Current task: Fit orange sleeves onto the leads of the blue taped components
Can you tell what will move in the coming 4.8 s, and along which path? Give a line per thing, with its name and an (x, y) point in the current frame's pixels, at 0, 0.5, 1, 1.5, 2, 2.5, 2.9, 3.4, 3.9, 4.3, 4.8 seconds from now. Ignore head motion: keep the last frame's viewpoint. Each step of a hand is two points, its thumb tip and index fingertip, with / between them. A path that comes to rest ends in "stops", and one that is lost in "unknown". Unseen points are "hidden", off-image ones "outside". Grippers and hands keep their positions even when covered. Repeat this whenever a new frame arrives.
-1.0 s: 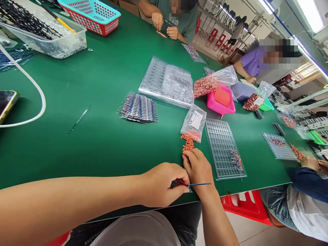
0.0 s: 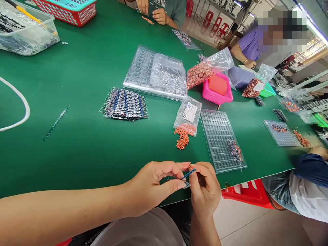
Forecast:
blue taped component strip: (183, 179) (183, 177) (184, 179) (184, 179) (183, 179) (182, 175) (182, 175) (182, 176) (182, 176) (181, 174) (181, 172)
left hand: (185, 184)/(183, 185) (186, 182)/(183, 182) (185, 182)/(182, 183) (184, 183)/(182, 183) (183, 182)/(182, 183) (184, 178)/(182, 178) (187, 177)/(182, 177) (184, 178)/(185, 178) (183, 179)/(183, 181) (182, 177)/(182, 178) (180, 173)/(182, 177)

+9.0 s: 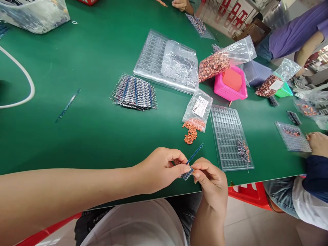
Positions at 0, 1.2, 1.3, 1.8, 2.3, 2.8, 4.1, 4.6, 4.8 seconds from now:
small orange sleeve: (193, 169) (191, 177) (191, 176) (193, 170) hidden hidden hidden hidden hidden
left hand: (191, 168)/(186, 173) (188, 174)/(184, 181) (188, 174)/(184, 181) (189, 166)/(187, 171) (189, 171)/(187, 177) (190, 171)/(187, 178) (188, 176)/(185, 179) stops
right hand: (194, 170)/(191, 170) (191, 175)/(190, 176) (191, 175)/(190, 176) (194, 171)/(193, 170) (197, 175)/(193, 173) (247, 159)/(241, 156) (201, 154)/(195, 150) (192, 150)/(188, 148) (193, 151)/(190, 153)

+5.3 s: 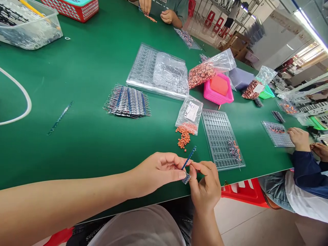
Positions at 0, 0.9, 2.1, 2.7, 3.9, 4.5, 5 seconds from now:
blue taped component strip: (184, 173) (185, 174) (188, 189) (186, 182) (184, 166) stops
small orange sleeve: (191, 162) (192, 163) (195, 167) (191, 164) (189, 169) stops
left hand: (189, 176)/(180, 175) (188, 175)/(182, 176) (181, 185)/(188, 192) (181, 180)/(185, 185) (187, 169)/(183, 168) stops
right hand: (192, 167)/(191, 165) (193, 167)/(193, 166) (195, 169)/(195, 171) (192, 168)/(191, 165) (190, 171)/(190, 172) stops

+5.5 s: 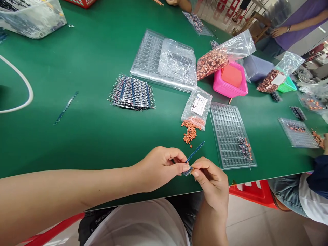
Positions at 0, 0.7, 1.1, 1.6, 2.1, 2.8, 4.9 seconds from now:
blue taped component strip: (187, 167) (187, 173) (186, 173) (186, 175) (189, 166) (188, 171) (188, 163)
small orange sleeve: (192, 169) (191, 175) (191, 176) (190, 178) (193, 170) (208, 174) hidden
single wire-lead component: hidden hidden hidden hidden (187, 167) (200, 173) hidden
left hand: (191, 167)/(186, 171) (190, 173)/(186, 179) (189, 173)/(184, 181) (189, 175)/(184, 182) (190, 169)/(191, 166) (188, 170)/(185, 177) (189, 166)/(185, 168)
right hand: (193, 170)/(192, 171) (191, 175)/(190, 175) (191, 175)/(189, 175) (190, 176)/(189, 176) (194, 170)/(193, 170) (212, 172)/(207, 172) unknown

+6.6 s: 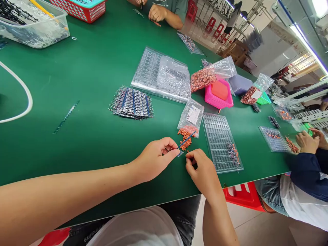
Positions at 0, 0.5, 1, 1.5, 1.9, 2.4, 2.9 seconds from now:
small orange sleeve: (187, 152) (187, 158) stops

